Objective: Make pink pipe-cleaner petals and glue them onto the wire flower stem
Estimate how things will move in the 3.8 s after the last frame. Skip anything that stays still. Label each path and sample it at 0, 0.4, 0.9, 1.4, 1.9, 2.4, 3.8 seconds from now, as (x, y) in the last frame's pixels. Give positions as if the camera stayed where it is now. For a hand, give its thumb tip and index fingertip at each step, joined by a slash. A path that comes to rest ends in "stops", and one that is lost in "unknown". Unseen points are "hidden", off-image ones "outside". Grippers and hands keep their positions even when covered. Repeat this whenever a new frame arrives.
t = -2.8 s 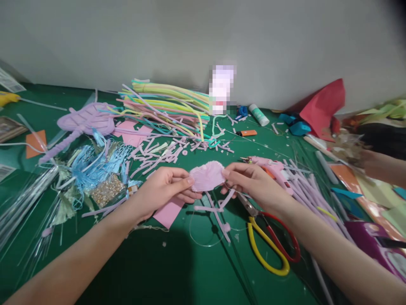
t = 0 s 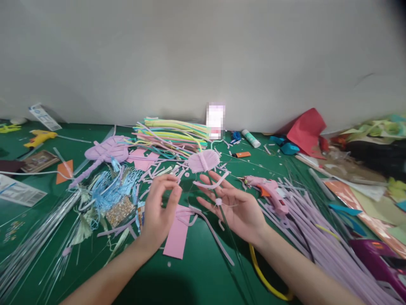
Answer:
pink pipe-cleaner flower on wire stem: (205, 164) (187, 176) (199, 191) (198, 199) (195, 204) (199, 207) (200, 206)
left hand: (181, 186)/(184, 190) (179, 180)/(178, 193) (194, 193)/(194, 197) (196, 197)/(193, 195) (185, 188)/(181, 204) (197, 199)/(191, 202) (197, 200)/(191, 201)
right hand: (218, 189)/(210, 174) (211, 198)/(201, 185) (202, 193)/(198, 198) (198, 203)/(195, 203) (201, 192)/(197, 212) (202, 194)/(203, 209) (202, 195)/(205, 206)

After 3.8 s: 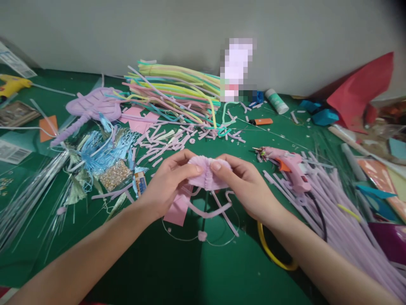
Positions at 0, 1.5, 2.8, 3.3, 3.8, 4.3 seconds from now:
long pink pipe cleaner: hidden (295, 135) (238, 169) (227, 180) (227, 183) (217, 198)
left hand: (204, 169)/(196, 170) (196, 163)/(192, 161) (205, 186)/(212, 191) (201, 187)/(204, 183) (213, 190)/(213, 169) (216, 184)/(217, 165)
right hand: (211, 163)/(213, 177) (266, 157)/(254, 165) (235, 172)/(229, 170) (238, 177)/(232, 179) (236, 176)/(233, 181) (228, 193)/(213, 189)

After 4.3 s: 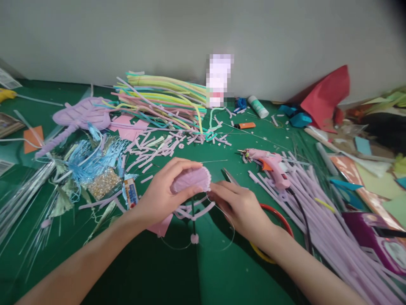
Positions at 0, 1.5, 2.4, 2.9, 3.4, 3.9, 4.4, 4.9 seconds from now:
long pink pipe cleaner: (204, 200) (208, 185) (220, 192) (211, 194) (207, 187) (207, 191) (205, 193) (195, 181)
left hand: (202, 186)/(202, 168) (192, 172)/(199, 170) (185, 190)/(183, 194) (186, 189)/(187, 190) (195, 187)/(192, 191) (190, 191)/(190, 191) (189, 186)/(192, 189) (197, 188)/(197, 178)
right hand: (214, 194)/(201, 192) (211, 176)/(216, 180) (213, 194)/(207, 189) (210, 195)/(208, 198) (206, 192)/(211, 196) (209, 193)/(206, 195) (213, 188)/(209, 195) (200, 191)/(203, 190)

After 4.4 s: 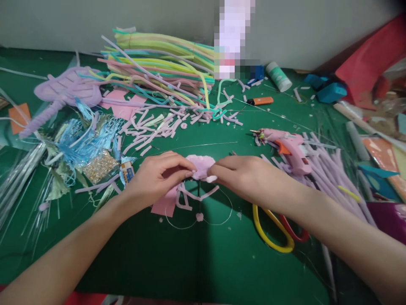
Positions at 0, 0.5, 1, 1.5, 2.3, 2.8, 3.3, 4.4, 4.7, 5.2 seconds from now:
pink pipe-cleaner flower on wire stem: (200, 170) (198, 175) (198, 175) (196, 170) (199, 161) (203, 164) (201, 167) (207, 160) stops
long pink pipe cleaner: (209, 179) (198, 165) (192, 172) (193, 165) (222, 195) (191, 162) (185, 159) (183, 158) (181, 160) (179, 161)
left hand: (192, 170)/(195, 174) (201, 173)/(201, 162) (201, 174)/(200, 160) (196, 174)/(197, 152) (215, 200)/(209, 191) (203, 180)/(200, 180) (199, 172)/(195, 173) (208, 175)/(202, 170) (206, 169)/(199, 160) (201, 167)/(190, 166)
right hand: (219, 173)/(214, 180) (204, 176)/(208, 175) (204, 172)/(201, 172) (196, 182)/(204, 173) (204, 175)/(196, 180) (209, 176)/(202, 177) (219, 173)/(215, 171) (204, 165)/(226, 157) (208, 164)/(224, 154) (208, 168)/(223, 154)

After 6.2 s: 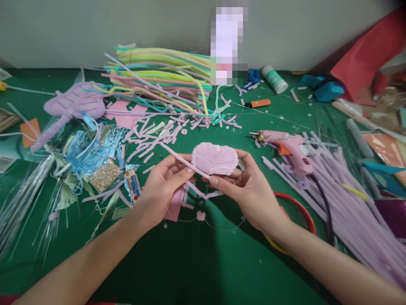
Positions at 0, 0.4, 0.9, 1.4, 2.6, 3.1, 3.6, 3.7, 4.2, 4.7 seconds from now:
pink pipe-cleaner flower on wire stem: (214, 163) (213, 164) (206, 166) stops
long pink pipe cleaner: (187, 163) (186, 164) (194, 177) (189, 203) (187, 198) (183, 183) (182, 182) (182, 182) (180, 177) (182, 177)
left hand: (198, 167)/(195, 159) (198, 169)/(193, 155) (198, 179)/(205, 180) (200, 178)/(202, 179) (203, 174)/(203, 177) (207, 175)/(206, 174) (206, 173)/(206, 173) (206, 173)/(205, 174) stops
right hand: (210, 177)/(223, 156) (208, 178)/(220, 159) (221, 173)/(217, 164) (209, 173)/(208, 175) (209, 177)/(206, 178) (209, 174)/(206, 175) (206, 174)/(205, 167) (206, 174)/(203, 165) (210, 172)/(210, 177) (207, 178)/(205, 176)

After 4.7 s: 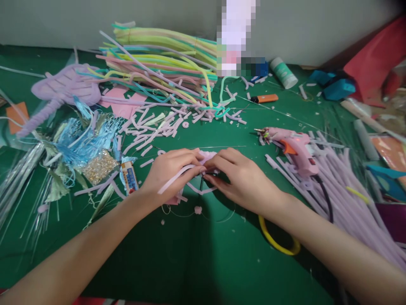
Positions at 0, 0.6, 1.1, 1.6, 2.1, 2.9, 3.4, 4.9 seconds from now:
pink pipe-cleaner flower on wire stem: (206, 160) (204, 161) (204, 165) (206, 166) (201, 165) (201, 165) (200, 163) (195, 166)
long pink pipe cleaner: (181, 172) (178, 170) (174, 172) (185, 199) (186, 183) (196, 179) hidden (199, 179)
left hand: (205, 169)/(203, 171) (204, 167)/(200, 173) (201, 174)/(195, 178) (196, 180)/(200, 170) (199, 184)/(197, 178) (191, 181)/(203, 174) (190, 180)/(206, 171) (196, 172)/(192, 156)
right hand: (208, 174)/(206, 173) (208, 173)/(205, 172) (211, 176)/(208, 177) (215, 175)/(210, 177) (209, 172)/(207, 175) (208, 179)/(203, 183) (205, 180)/(202, 181) (213, 177)/(210, 179)

